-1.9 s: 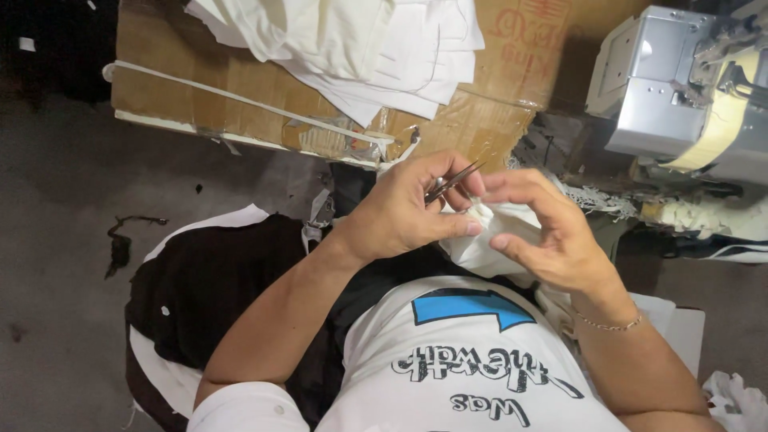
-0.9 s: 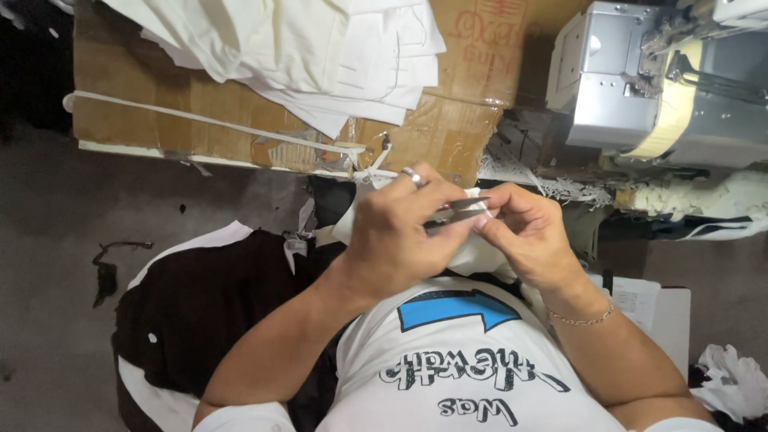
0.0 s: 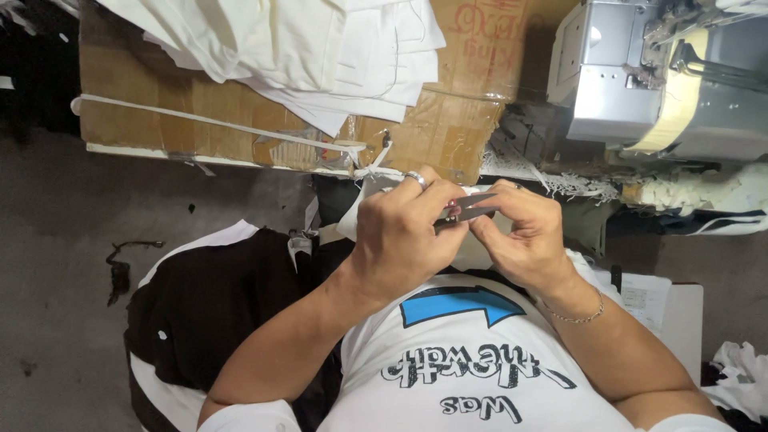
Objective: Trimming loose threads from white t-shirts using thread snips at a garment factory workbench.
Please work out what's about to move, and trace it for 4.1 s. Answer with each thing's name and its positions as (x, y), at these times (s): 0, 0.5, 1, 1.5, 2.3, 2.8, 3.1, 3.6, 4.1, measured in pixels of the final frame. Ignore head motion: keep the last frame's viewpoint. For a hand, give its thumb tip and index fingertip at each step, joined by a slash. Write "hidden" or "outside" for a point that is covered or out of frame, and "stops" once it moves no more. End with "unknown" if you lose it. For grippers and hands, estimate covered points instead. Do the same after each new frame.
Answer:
metal thread snips: (457, 211) (407, 189) (454, 208) (370, 132) hidden hidden (420, 200) (439, 202) (454, 226)
white t-shirt: (473, 250) (463, 234) (469, 245) (457, 226) (453, 200) (493, 226) (474, 216) stops
left hand: (463, 214)/(456, 203) (433, 183)/(433, 188) (452, 207)/(454, 201) (406, 143)/(413, 154) (638, 189)/(660, 178) (512, 186)/(570, 173) (452, 194)/(451, 198) (476, 216)/(463, 197) (485, 247)/(475, 192)
right hand: (462, 213)/(459, 213) (468, 212)/(465, 212) (456, 210)/(452, 215) (475, 211)/(469, 211) (499, 219)/(489, 206) (501, 219)/(493, 199) (482, 224)/(478, 199) (474, 234)/(474, 197) (478, 237)/(479, 190)

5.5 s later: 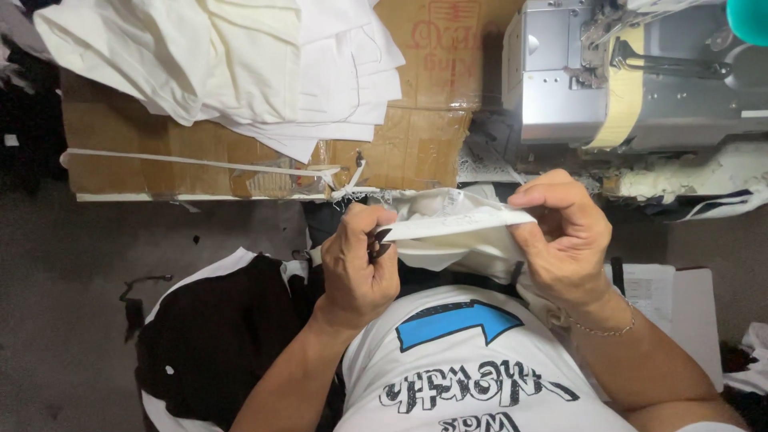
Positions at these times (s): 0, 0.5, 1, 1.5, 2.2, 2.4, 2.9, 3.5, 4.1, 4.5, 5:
metal thread snips: (376, 245) (364, 208) (389, 207) (445, 244) (447, 242) (446, 244) (446, 241) (445, 243) (418, 229) (450, 302) (436, 271)
white t-shirt: (454, 230) (441, 243) (456, 248) (471, 247) (472, 249) (474, 251) (473, 251) (474, 252) (470, 242) (468, 229) (468, 231)
left hand: (383, 224)/(391, 217) (400, 200)/(407, 204) (433, 215)/(404, 168) (466, 251)/(455, 210) (468, 241)/(460, 207) (468, 243)/(461, 207) (469, 240)/(460, 207) (466, 241)/(459, 205) (452, 226)/(437, 219) (454, 277)/(462, 277) (463, 255)/(461, 246)
right hand: (506, 211)/(514, 201) (491, 261)/(480, 268) (491, 237)/(476, 244) (491, 230)/(472, 231) (484, 230)/(471, 228) (485, 229)/(474, 224) (479, 229)/(471, 223) (478, 229)/(472, 220) (500, 239)/(499, 232) (510, 219)/(525, 215) (489, 223)/(504, 214)

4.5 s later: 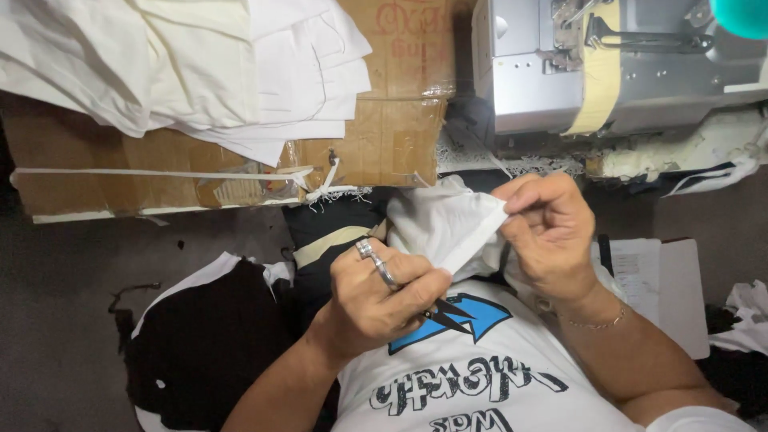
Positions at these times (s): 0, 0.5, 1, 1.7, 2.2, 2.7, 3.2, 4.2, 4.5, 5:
metal thread snips: (437, 311) (421, 277) (445, 262) (426, 251) (419, 237) (432, 243) (414, 227) (390, 231) (439, 253) (392, 268)
white t-shirt: (454, 230) (454, 231) (462, 238) (452, 233) (454, 244) (458, 249) (450, 242) (439, 244) (449, 230) (449, 236)
left hand: (440, 286)/(449, 283) (449, 259)/(446, 251) (438, 248)/(444, 241) (441, 247)/(441, 243) (442, 233)/(439, 236) (443, 236)/(444, 234) (434, 222)/(433, 224) (420, 226)/(414, 212) (456, 247)/(444, 234) (406, 246)/(414, 248)
right hand: (497, 216)/(513, 210) (476, 220)/(492, 209) (464, 230)/(473, 220) (461, 229)/(477, 213) (459, 237)/(455, 238) (459, 227)/(457, 237) (456, 224)/(452, 235) (468, 210)/(460, 228) (467, 211)/(462, 223) (475, 232)/(499, 229)

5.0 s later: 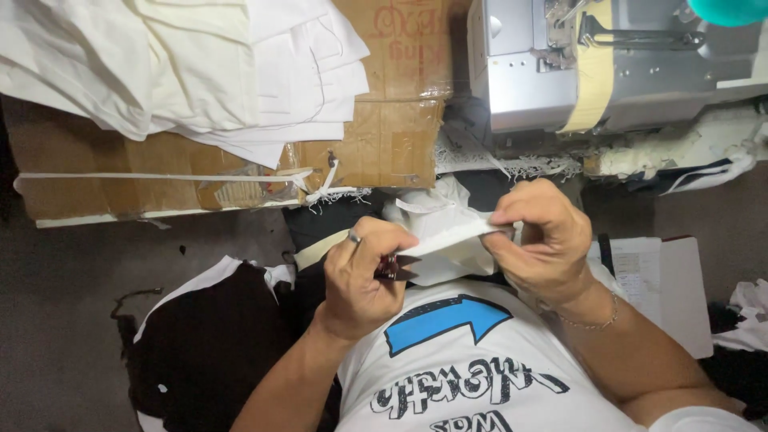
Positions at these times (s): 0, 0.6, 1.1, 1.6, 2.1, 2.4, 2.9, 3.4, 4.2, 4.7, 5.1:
metal thread snips: (392, 266) (385, 232) (387, 196) (438, 256) (433, 257) (430, 256) (426, 254) (426, 256) (430, 250) (441, 242) (426, 253)
left hand: (406, 244)/(414, 246) (417, 223)/(413, 227) (431, 212)/(407, 178) (455, 260)/(448, 220) (452, 256)/(444, 219) (447, 250)/(444, 218) (445, 255)/(445, 217) (449, 252)/(445, 216) (441, 253)/(445, 218) (441, 243)/(444, 216) (443, 258)/(443, 220)
right hand: (475, 230)/(498, 227) (459, 258)/(462, 256) (469, 249)/(461, 255) (477, 234)/(467, 238) (472, 236)/(464, 233) (470, 240)/(462, 233) (471, 228)/(464, 234) (472, 228)/(464, 234) (469, 231)/(459, 235) stops

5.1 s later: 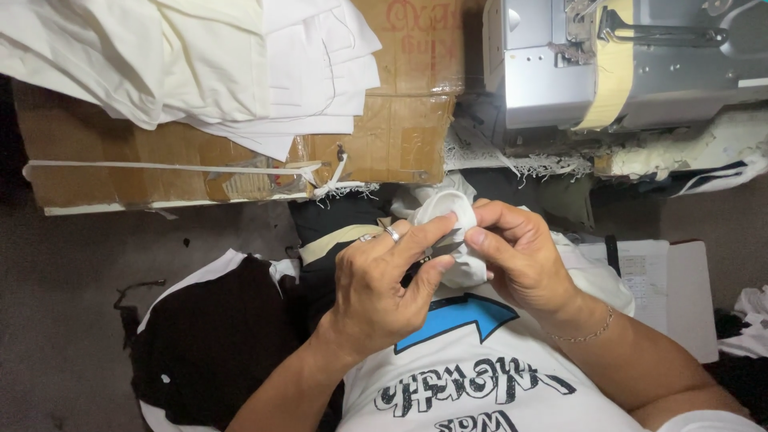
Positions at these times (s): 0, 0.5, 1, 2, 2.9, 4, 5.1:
metal thread snips: (432, 251) (440, 247) (430, 239) (430, 259) (446, 244) (417, 239) (441, 244)
left hand: (449, 257)/(450, 219) (447, 258)/(452, 225) (419, 246)/(445, 232) (451, 257)/(448, 219) (437, 252)/(443, 244) (434, 248)/(433, 227) (443, 252)/(456, 233)

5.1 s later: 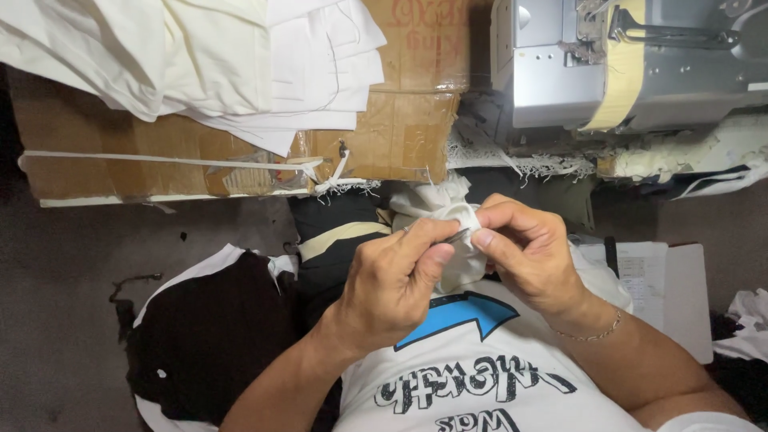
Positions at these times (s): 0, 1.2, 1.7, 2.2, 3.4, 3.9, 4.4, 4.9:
metal thread snips: (445, 240) (438, 246) (441, 237) (404, 201) (449, 261) (450, 237) (443, 255) (435, 234)
left hand: (448, 248)/(460, 228) (460, 248)/(456, 218) (446, 247)/(454, 236) (425, 215)/(431, 173) (452, 242)/(456, 241) (446, 229)/(446, 226) (458, 245)/(456, 241) (444, 236)/(438, 230)
right hand: (476, 234)/(468, 232) (478, 226)/(469, 232) (472, 232)/(462, 236) (470, 238)/(461, 241) (478, 250)/(497, 245) (467, 235)/(490, 242) (473, 237)/(497, 242) (464, 239)/(484, 247)

